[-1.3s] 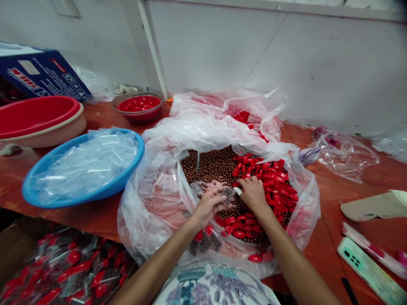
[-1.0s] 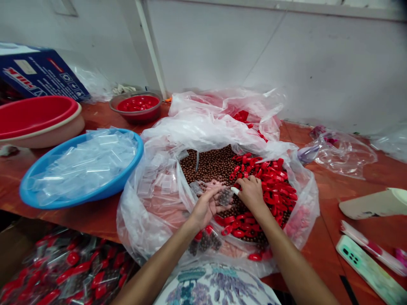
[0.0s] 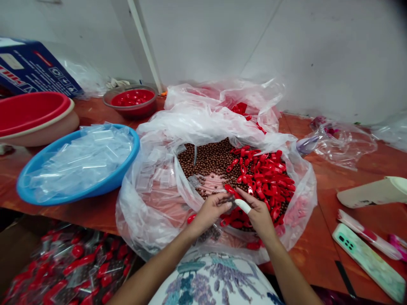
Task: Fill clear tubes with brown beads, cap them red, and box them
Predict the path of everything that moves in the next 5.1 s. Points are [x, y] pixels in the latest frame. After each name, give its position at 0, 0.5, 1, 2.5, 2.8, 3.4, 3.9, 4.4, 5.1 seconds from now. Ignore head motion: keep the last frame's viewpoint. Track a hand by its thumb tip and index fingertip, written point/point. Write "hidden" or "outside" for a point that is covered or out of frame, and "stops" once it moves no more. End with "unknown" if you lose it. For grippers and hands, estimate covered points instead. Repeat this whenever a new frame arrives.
clear tube of brown beads: [229, 205] [231, 210] [223, 220] [212, 230] stops
red plastic cap: [231, 191] [233, 196] [224, 207] [207, 222] stops
clear plastic tube: [195, 181] [195, 181] [195, 181] [199, 180] [215, 184] [222, 183] [228, 184] [229, 188] [220, 183]
left hand: [235, 206]/[236, 197] [229, 195]/[232, 188] [225, 193]/[236, 195] [200, 185]/[204, 182] [217, 188]/[218, 181] [224, 187]/[228, 181] [232, 190]/[233, 180] [237, 195]/[235, 183] [224, 186]/[226, 179]
right hand: [238, 202]/[236, 189] [227, 216]/[234, 193] [226, 224]/[230, 203] [220, 224]/[214, 213] [250, 192]/[243, 185] [252, 186]/[245, 179] [243, 172]/[240, 167] [184, 116]/[178, 109] [257, 172]/[251, 168]

